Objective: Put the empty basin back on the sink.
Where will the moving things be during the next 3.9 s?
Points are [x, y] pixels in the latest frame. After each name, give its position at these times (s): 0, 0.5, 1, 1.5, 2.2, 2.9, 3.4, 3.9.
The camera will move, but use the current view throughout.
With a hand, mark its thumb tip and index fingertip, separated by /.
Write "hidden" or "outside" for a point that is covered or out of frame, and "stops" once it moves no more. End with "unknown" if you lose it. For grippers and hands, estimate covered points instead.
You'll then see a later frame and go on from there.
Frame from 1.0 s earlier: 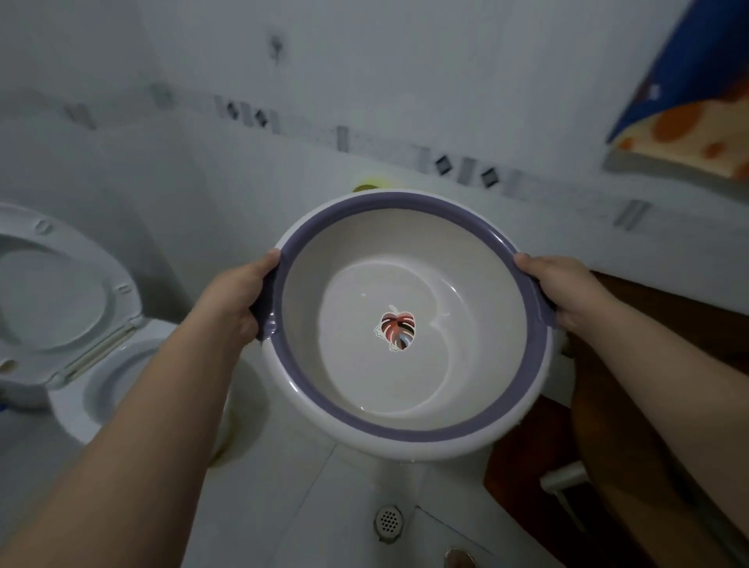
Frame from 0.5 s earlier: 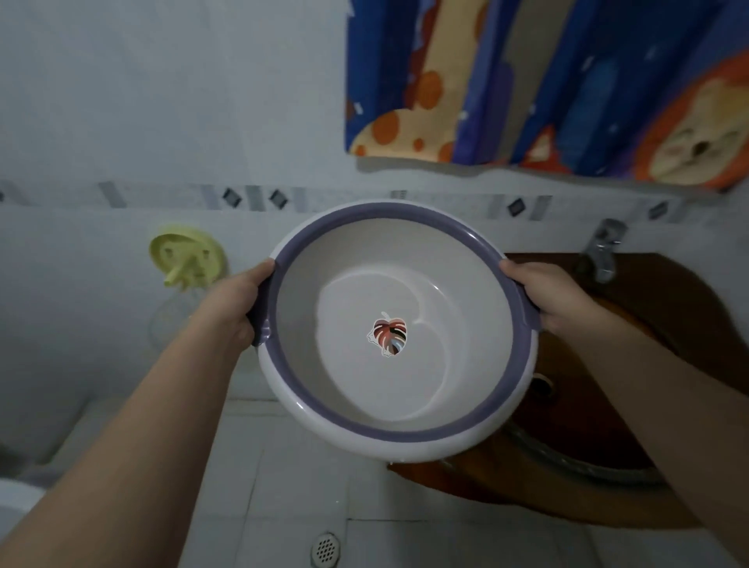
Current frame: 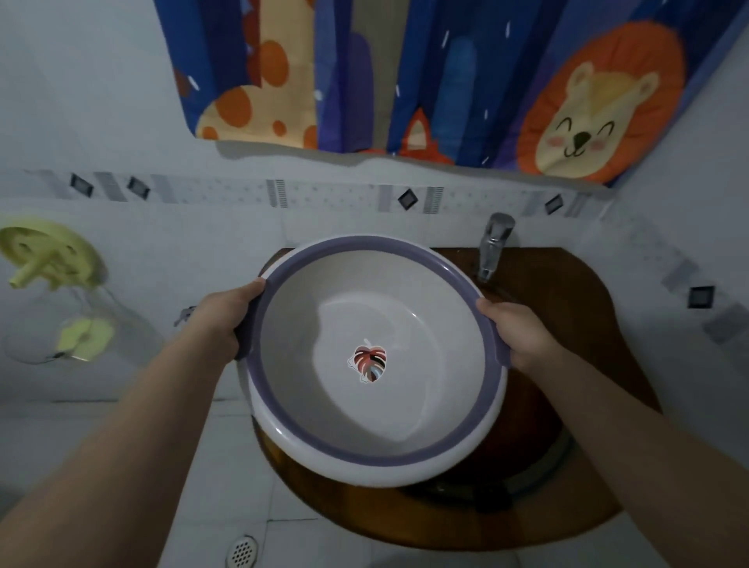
white plastic basin with purple rim: [373, 357] [414, 374] [439, 364] [439, 372] [436, 375] [442, 374] stops
left hand: [265, 279]/[266, 298] [326, 296]/[323, 317] [362, 295]/[359, 315] [371, 306]/[366, 316] [366, 318]/[362, 307] [362, 335]/[347, 317] [354, 345]/[348, 328] [355, 347]/[346, 330]
right hand: [476, 300]/[464, 315] [506, 326]/[497, 342] [525, 332]/[521, 347] [529, 359]/[526, 377] [519, 390]/[528, 372] [517, 366]/[541, 349] [529, 369]/[535, 346] [529, 365]/[534, 336]

